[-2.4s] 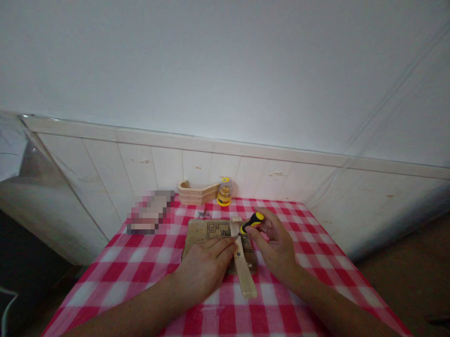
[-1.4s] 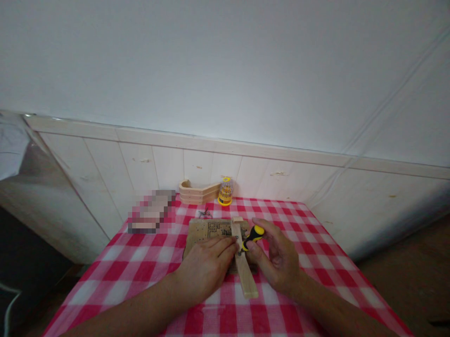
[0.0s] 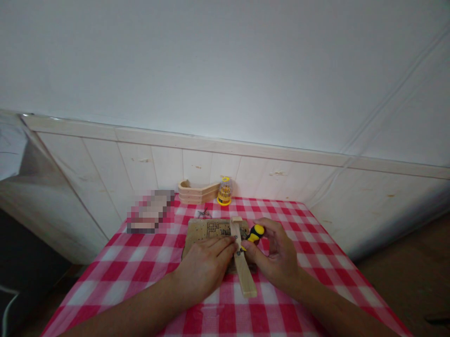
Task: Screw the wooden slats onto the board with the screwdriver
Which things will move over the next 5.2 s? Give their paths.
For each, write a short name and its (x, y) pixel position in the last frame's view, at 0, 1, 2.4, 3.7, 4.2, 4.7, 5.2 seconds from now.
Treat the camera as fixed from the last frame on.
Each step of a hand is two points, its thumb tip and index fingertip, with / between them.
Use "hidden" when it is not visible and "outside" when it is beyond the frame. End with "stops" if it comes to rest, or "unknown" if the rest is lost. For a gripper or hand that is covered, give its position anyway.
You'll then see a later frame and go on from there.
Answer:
yellow and black screwdriver: (252, 238) (254, 224) (257, 226) (252, 239) (259, 228) (254, 227) (250, 226)
right hand: (247, 238)/(253, 222) (253, 226)/(259, 210) (254, 229)/(261, 213) (249, 243)/(255, 225) (256, 231)/(264, 216) (252, 228)/(257, 213) (254, 231)/(254, 212)

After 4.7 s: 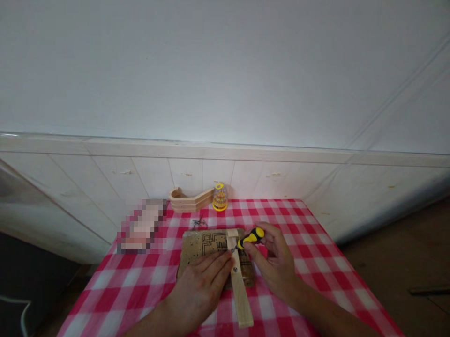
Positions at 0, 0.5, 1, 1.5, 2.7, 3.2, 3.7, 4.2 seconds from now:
yellow and black screwdriver: (250, 240) (246, 240) (248, 240) (248, 242) (247, 255) (249, 257) (251, 257) (254, 248)
right hand: (248, 241)/(253, 224) (250, 244)/(249, 225) (247, 243)/(252, 227) (247, 244)/(253, 231) (249, 258)/(248, 240) (247, 258)/(250, 245) (247, 258)/(252, 248) (250, 248)/(257, 235)

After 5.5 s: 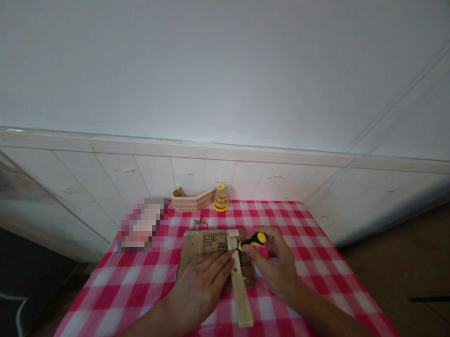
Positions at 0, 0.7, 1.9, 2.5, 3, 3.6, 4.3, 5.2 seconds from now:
yellow and black screwdriver: (251, 242) (249, 242) (248, 256) (248, 257) (249, 258) (249, 237) (247, 241) (252, 244)
right hand: (248, 242)/(254, 233) (252, 245)/(250, 225) (250, 260)/(249, 238) (249, 262)/(248, 242) (245, 262)/(251, 246) (250, 240)/(255, 219) (249, 244)/(248, 227) (252, 246)/(257, 230)

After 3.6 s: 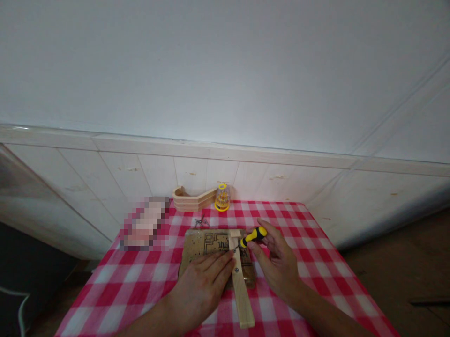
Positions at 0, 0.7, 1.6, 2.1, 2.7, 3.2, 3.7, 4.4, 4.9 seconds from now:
yellow and black screwdriver: (251, 238) (248, 241) (253, 245) (248, 256) (248, 258) (251, 259) (251, 241) stops
right hand: (252, 240)/(256, 220) (251, 245)/(250, 228) (253, 246)/(259, 230) (251, 263)/(249, 242) (244, 263)/(249, 245) (246, 261)/(255, 245) (250, 244)/(254, 227) (251, 248)/(247, 227) (248, 245)/(250, 230)

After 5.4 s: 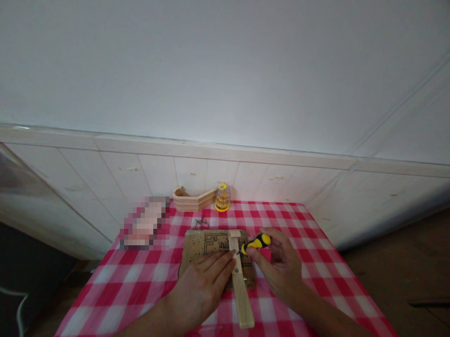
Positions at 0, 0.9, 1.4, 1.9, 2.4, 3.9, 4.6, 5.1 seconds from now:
yellow and black screwdriver: (254, 244) (249, 258) (251, 261) (253, 241) (248, 242) (249, 258) (251, 262) (256, 243)
right hand: (252, 246)/(258, 231) (250, 263)/(249, 244) (246, 262)/(256, 253) (252, 242)/(256, 227) (252, 247)/(251, 229) (251, 264)/(249, 243) (245, 263)/(255, 253) (252, 243)/(264, 234)

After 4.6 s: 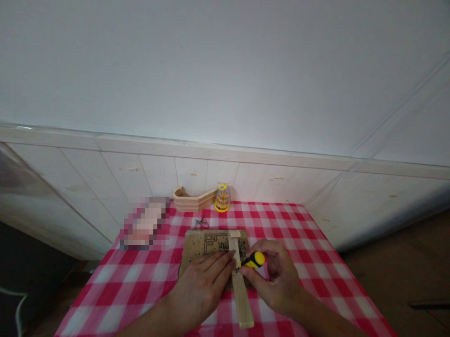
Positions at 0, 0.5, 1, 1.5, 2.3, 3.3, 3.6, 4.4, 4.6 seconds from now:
yellow and black screwdriver: (251, 262) (256, 243) (251, 240) (251, 241) (251, 241) (249, 244) (253, 245) (250, 260) (248, 261)
right hand: (245, 263)/(255, 253) (252, 243)/(264, 235) (251, 242)/(253, 223) (253, 243)/(253, 224) (253, 243)/(253, 224) (249, 246)/(250, 236) (252, 245)/(257, 233) (252, 265)/(249, 241) (250, 266)/(247, 246)

